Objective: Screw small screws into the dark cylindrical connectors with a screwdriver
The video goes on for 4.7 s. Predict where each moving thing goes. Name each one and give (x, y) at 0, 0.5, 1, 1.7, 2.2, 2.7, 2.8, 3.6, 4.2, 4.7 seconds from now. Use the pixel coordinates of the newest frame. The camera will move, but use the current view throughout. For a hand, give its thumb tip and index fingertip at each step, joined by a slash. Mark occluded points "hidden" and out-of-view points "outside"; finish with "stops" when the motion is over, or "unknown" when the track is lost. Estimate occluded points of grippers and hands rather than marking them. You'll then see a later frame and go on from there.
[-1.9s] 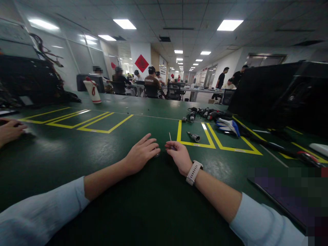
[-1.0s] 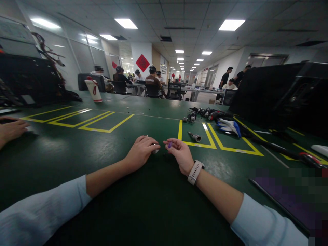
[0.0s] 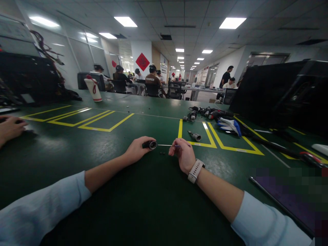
purple-handled screwdriver: (172, 146) (167, 145) (167, 149) (167, 149) (171, 150) (174, 148) (175, 148) (176, 146) (173, 146) (165, 150)
right hand: (175, 139)/(173, 144) (167, 144)/(166, 146) (167, 146)/(167, 149) (168, 147)/(168, 150) (173, 147)/(172, 151) (176, 145)/(177, 150) (176, 145)/(178, 150) (169, 149)/(170, 154) (170, 146)/(170, 152) (168, 148)/(165, 154)

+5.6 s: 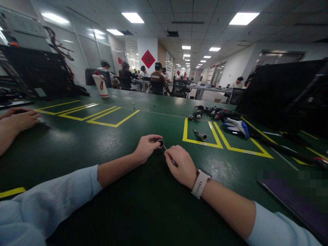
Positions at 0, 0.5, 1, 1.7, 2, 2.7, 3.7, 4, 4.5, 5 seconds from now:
purple-handled screwdriver: (171, 156) (177, 153) (181, 148) (175, 149) (173, 151) (184, 150) (186, 151) (189, 151) (187, 150) (189, 149)
dark cylindrical connector: (159, 143) (159, 142) (160, 142) (160, 142) (160, 143) (160, 143) (166, 145) (170, 150) (168, 147) (166, 145)
left hand: (164, 143)/(163, 139) (162, 143)/(162, 138) (161, 144)/(162, 137) (162, 143)/(163, 138) (163, 143)/(164, 138) (162, 143)/(163, 137) (168, 147)/(170, 139) (171, 152)/(174, 144) (169, 149)/(171, 141) (167, 148)/(168, 139)
right hand: (166, 155)/(163, 159) (173, 150)/(171, 158) (176, 150)/(175, 158) (170, 149)/(167, 153) (169, 150)/(166, 154) (183, 141)/(182, 153) (180, 143)/(180, 155) (183, 142)/(184, 154) (180, 142)/(181, 154) (183, 141)/(184, 152)

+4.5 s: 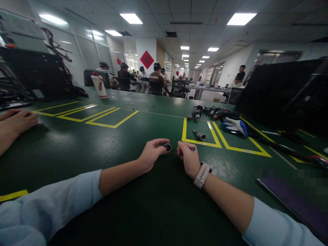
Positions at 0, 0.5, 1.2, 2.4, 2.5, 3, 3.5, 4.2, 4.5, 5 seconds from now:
purple-handled screwdriver: (186, 150) (188, 149) (187, 146) (176, 153) (176, 153) (176, 153) (176, 150) (177, 152) (179, 157) (175, 152)
dark cylindrical connector: (167, 148) (165, 146) (164, 145) (163, 144) (162, 144) (159, 143) (137, 125) (157, 149) (159, 154) (158, 150)
left hand: (168, 149)/(170, 141) (166, 148)/(167, 140) (165, 148)/(166, 140) (165, 143)/(165, 140) (164, 144)/(165, 140) (160, 142)/(161, 137) (143, 129)/(142, 122) (166, 154)/(162, 152) (164, 156)/(163, 156) (165, 154)/(163, 153)
right hand: (179, 142)/(180, 154) (181, 141)/(182, 153) (181, 140)/(182, 151) (170, 150)/(169, 157) (169, 150)/(169, 157) (170, 151)/(168, 158) (170, 146)/(169, 155) (177, 145)/(174, 153) (171, 150)/(170, 160) (174, 146)/(171, 155)

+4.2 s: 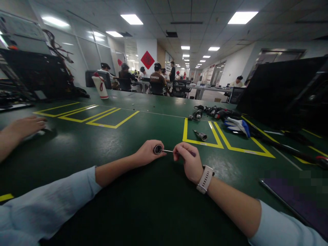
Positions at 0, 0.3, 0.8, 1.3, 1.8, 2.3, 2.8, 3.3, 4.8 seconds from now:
right hand: (177, 146)/(174, 154) (171, 151)/(170, 161) (175, 147)/(171, 156) (175, 146)/(171, 153) (175, 146)/(172, 153) (176, 146)/(171, 155) (175, 146)/(171, 155) (175, 146)/(171, 154) (177, 145)/(173, 152)

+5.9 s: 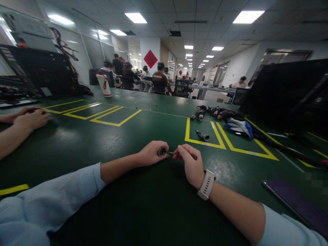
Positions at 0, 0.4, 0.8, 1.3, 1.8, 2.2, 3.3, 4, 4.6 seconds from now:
right hand: (178, 146)/(175, 156) (179, 145)/(176, 153) (181, 144)/(177, 152) (180, 146)/(174, 155) (176, 148)/(174, 160) (181, 144)/(179, 152) (179, 145)/(175, 152) (179, 144)/(175, 152) (181, 143)/(179, 150)

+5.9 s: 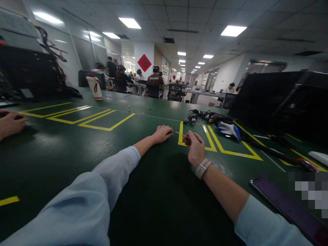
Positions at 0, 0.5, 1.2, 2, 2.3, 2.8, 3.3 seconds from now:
purple-handled screwdriver: (186, 136) (195, 139) (172, 175) (173, 184) (176, 183) (190, 184) (189, 180)
dark cylindrical connector: hidden (192, 137) hidden hidden hidden (152, 189) (156, 179)
left hand: (173, 135)/(172, 135) (172, 132)/(171, 125) (169, 194)/(174, 180) (161, 203)/(163, 196) (160, 202)/(161, 197) (152, 206)/(159, 191) (159, 195)/(165, 180)
right hand: (189, 132)/(187, 136) (194, 141)/(193, 137) (163, 182)/(164, 172) (165, 191)/(165, 179) (169, 184)/(167, 177) (184, 175)/(186, 188) (185, 169)/(185, 181)

